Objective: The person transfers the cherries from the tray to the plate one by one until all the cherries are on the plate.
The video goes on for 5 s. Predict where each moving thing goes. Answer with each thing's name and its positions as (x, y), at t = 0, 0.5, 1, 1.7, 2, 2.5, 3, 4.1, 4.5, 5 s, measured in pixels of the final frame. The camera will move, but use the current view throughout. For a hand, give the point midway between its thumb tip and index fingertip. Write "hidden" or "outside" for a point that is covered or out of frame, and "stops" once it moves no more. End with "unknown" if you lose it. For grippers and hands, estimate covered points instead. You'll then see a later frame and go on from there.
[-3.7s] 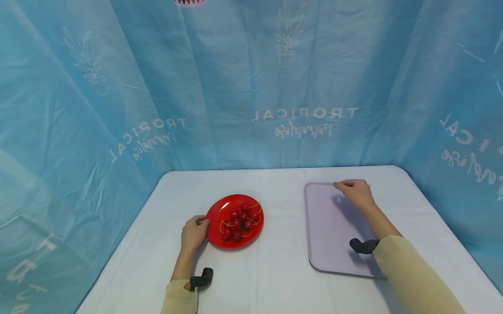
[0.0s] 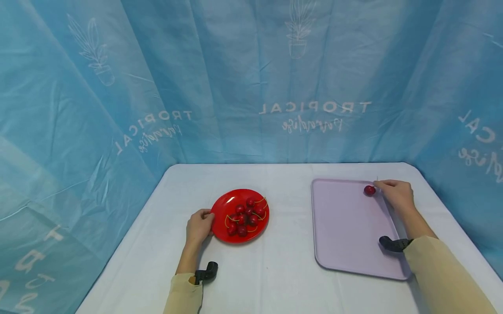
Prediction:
dark red cherry: (369, 190) (360, 187) (348, 187) (329, 189) (321, 192) (304, 195) (286, 195) (264, 198) (261, 202) (258, 205)
right hand: (380, 183) (371, 180) (358, 179) (338, 183) (329, 185) (311, 188) (292, 188) (270, 191) (266, 195) (263, 199)

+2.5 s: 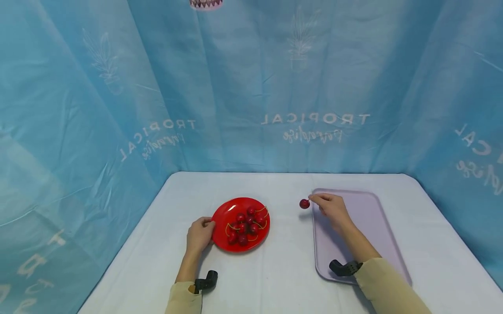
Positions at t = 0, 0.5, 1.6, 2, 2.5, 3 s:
dark red cherry: (304, 204) (286, 204) (265, 207) (262, 211) (259, 214) (259, 215)
right hand: (311, 197) (293, 197) (271, 200) (267, 204) (264, 208) unknown

